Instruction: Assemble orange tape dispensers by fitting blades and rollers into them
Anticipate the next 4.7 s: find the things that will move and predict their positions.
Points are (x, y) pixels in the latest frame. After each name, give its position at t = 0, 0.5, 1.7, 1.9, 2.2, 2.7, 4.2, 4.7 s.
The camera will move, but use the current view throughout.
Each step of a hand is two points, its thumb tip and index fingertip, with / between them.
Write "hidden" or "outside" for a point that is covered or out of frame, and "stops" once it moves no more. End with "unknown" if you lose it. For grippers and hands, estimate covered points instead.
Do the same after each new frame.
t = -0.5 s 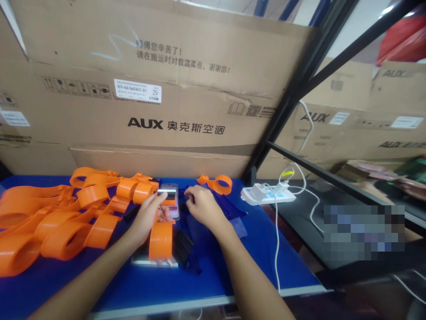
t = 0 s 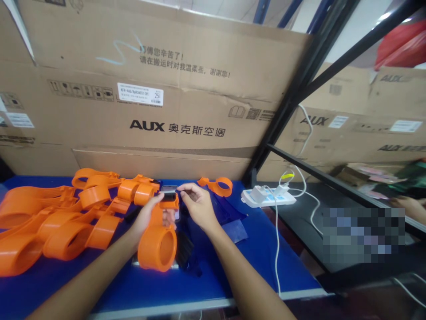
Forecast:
black plastic roller piece: (169, 196) (166, 192) (161, 192) (161, 192) (163, 193) (164, 195) hidden hidden
blue translucent plastic sheet: (182, 197) (179, 193) (171, 195) (172, 195) (172, 196) (172, 198) (172, 201) (171, 201)
left hand: (165, 191)/(171, 204) (163, 188)/(167, 204) (170, 197)/(166, 201) (170, 196)/(166, 200) (170, 198)/(167, 201) (170, 201)/(167, 203) (179, 207)/(180, 193) (179, 206)/(182, 198)
right hand: (182, 192)/(179, 189) (183, 187)/(182, 181) (175, 200)/(177, 197) (175, 201)/(177, 203) (176, 203)/(178, 206) (180, 206)/(183, 208) (176, 195)/(180, 191) (173, 196)/(181, 195)

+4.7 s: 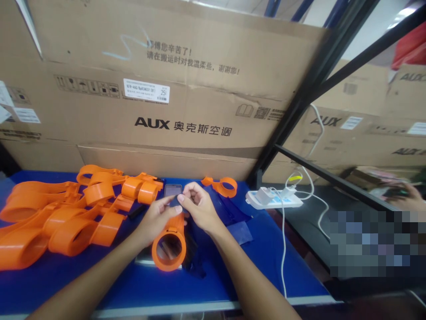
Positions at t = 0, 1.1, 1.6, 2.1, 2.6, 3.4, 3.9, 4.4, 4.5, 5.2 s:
orange tape dispenser: (170, 243) (170, 233) (173, 233) (169, 228) (174, 217) (180, 213) (180, 211) (163, 189) (169, 189) (169, 188)
blue translucent plastic sheet: (176, 201) hidden hidden (169, 189) (173, 186) (174, 189) (175, 191) (176, 196) stops
left hand: (184, 206)/(187, 197) (174, 193)/(177, 200) (176, 199)/(178, 190) (166, 190)/(176, 187) (164, 189)/(162, 184) (167, 190)/(164, 183) (166, 193)/(159, 179) (168, 193)/(161, 178) (171, 194)/(162, 179) (169, 195)/(158, 184)
right hand: (178, 195)/(186, 194) (219, 188)/(220, 190) (190, 187)/(192, 187) (181, 194)/(178, 178) (182, 199)/(182, 182) (182, 198)/(180, 187) (182, 199)/(179, 182) (177, 210)/(177, 186) (178, 208)/(178, 186) (178, 206)/(179, 185)

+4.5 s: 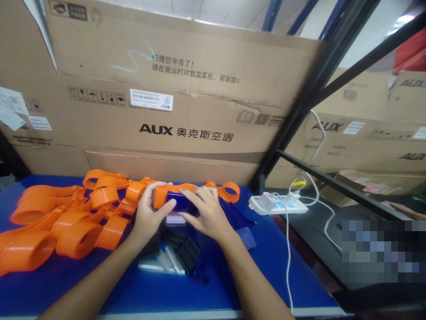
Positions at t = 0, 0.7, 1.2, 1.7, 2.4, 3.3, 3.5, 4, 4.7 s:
orange tape dispenser: (172, 193) (171, 192) (174, 195) (178, 203) (171, 194) (162, 195) (162, 195) (161, 196) (157, 192)
orange tape dispenser: (136, 190) (136, 190) (136, 190) (136, 190) (136, 190) (135, 185) (134, 183) (127, 172) (135, 176)
blue translucent plastic sheet: (178, 201) (176, 201) (185, 193) (182, 176) hidden hidden hidden hidden hidden
left hand: (174, 198)/(166, 184) (172, 199)/(161, 188) (173, 200)/(168, 179) (185, 213)/(169, 178) (144, 187)/(141, 177) (143, 186)/(149, 178) (143, 185)/(146, 175) (137, 175)/(140, 167) (145, 178)/(147, 170)
right hand: (180, 212)/(181, 190) (181, 210)/(182, 189) (185, 203)/(189, 181) (195, 188)/(182, 191) (176, 198)/(171, 205) (166, 200)/(163, 211) (167, 199)/(164, 210) (166, 199)/(162, 208) (161, 201)/(161, 200)

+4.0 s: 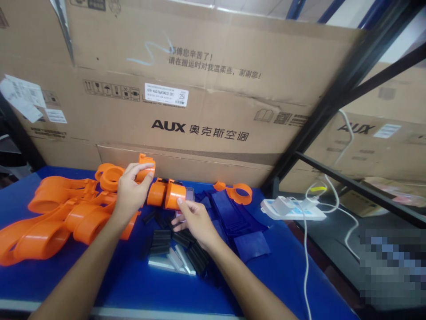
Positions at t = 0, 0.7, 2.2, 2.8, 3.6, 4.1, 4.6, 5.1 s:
orange tape dispenser: (144, 169) (154, 175) (209, 216) (196, 222) (186, 217) (188, 221) (195, 225) (191, 226)
silver metal blade: hidden hidden hidden hidden hidden (196, 196) (207, 184) (202, 186)
left hand: (150, 172)/(152, 164) (157, 175)/(160, 167) (187, 223)/(195, 210) (177, 188)/(180, 200) (168, 183)/(173, 198) (172, 186)/(175, 200) (180, 192)/(180, 204) (178, 190)/(182, 206)
right hand: (178, 198)/(173, 206) (171, 199)/(171, 198) (205, 185)/(206, 182) (199, 191)/(197, 188) (179, 261)/(175, 257) (204, 198)/(204, 203) (209, 187)/(209, 189) (206, 190)/(204, 192)

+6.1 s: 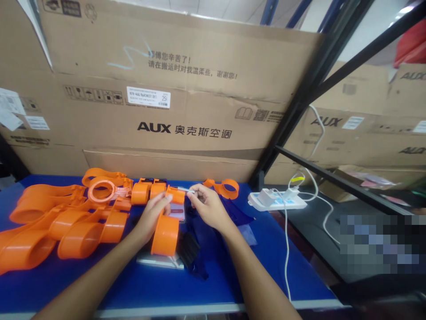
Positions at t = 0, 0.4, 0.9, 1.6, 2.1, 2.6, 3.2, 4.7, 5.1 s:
orange tape dispenser: (166, 228) (167, 222) (169, 226) (160, 222) (161, 222) (161, 221) (172, 230) (166, 235) (165, 232)
silver metal blade: (185, 190) (180, 184) (175, 187) (170, 183) (170, 184) (168, 182) hidden hidden hidden
black plastic roller piece: hidden hidden hidden hidden (179, 231) (189, 193) (183, 192) (174, 196) (172, 194)
left hand: (171, 194)/(166, 211) (166, 190)/(164, 207) (170, 193)/(166, 209) (164, 190)/(160, 208) (165, 190)/(162, 208) (163, 189)/(160, 205) (175, 196)/(172, 209) (172, 195)/(168, 206) (170, 192)/(166, 205)
right hand: (187, 192)/(188, 196) (191, 188)/(188, 184) (187, 192)/(182, 190) (182, 221)/(181, 223) (178, 238)/(182, 237) (189, 198)/(193, 198) (188, 196)/(186, 190) (192, 212)/(192, 209) (194, 210)/(191, 211)

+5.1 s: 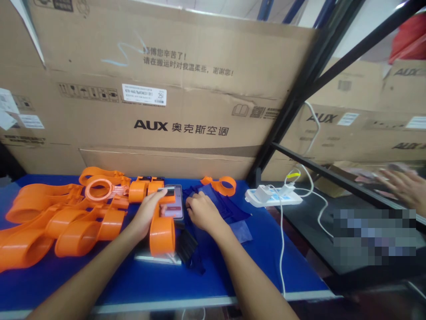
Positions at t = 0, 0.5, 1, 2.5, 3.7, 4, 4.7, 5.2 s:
orange tape dispenser: (162, 229) (166, 228) (164, 230) (167, 230) (168, 233) (168, 236) (168, 241) (159, 254)
black plastic roller piece: (170, 192) (168, 189) (170, 191) (164, 192) (165, 192) (167, 193) (171, 195) (171, 202)
blue translucent plastic sheet: hidden (184, 198) (180, 193) (173, 194) (173, 195) (173, 196) (181, 201) (179, 207)
left hand: (168, 190)/(164, 203) (164, 187)/(167, 204) (165, 188)/(168, 207) (169, 196)/(164, 208) (169, 197)/(166, 205) (170, 199)/(167, 205) (172, 206)/(169, 210) (174, 208)/(178, 191)
right hand: (192, 207)/(189, 208) (184, 196)/(182, 196) (181, 193)/(184, 189) (176, 199)/(177, 199) (177, 200)/(179, 202) (179, 203)/(181, 206) (186, 201)/(189, 204) (180, 202)/(171, 188)

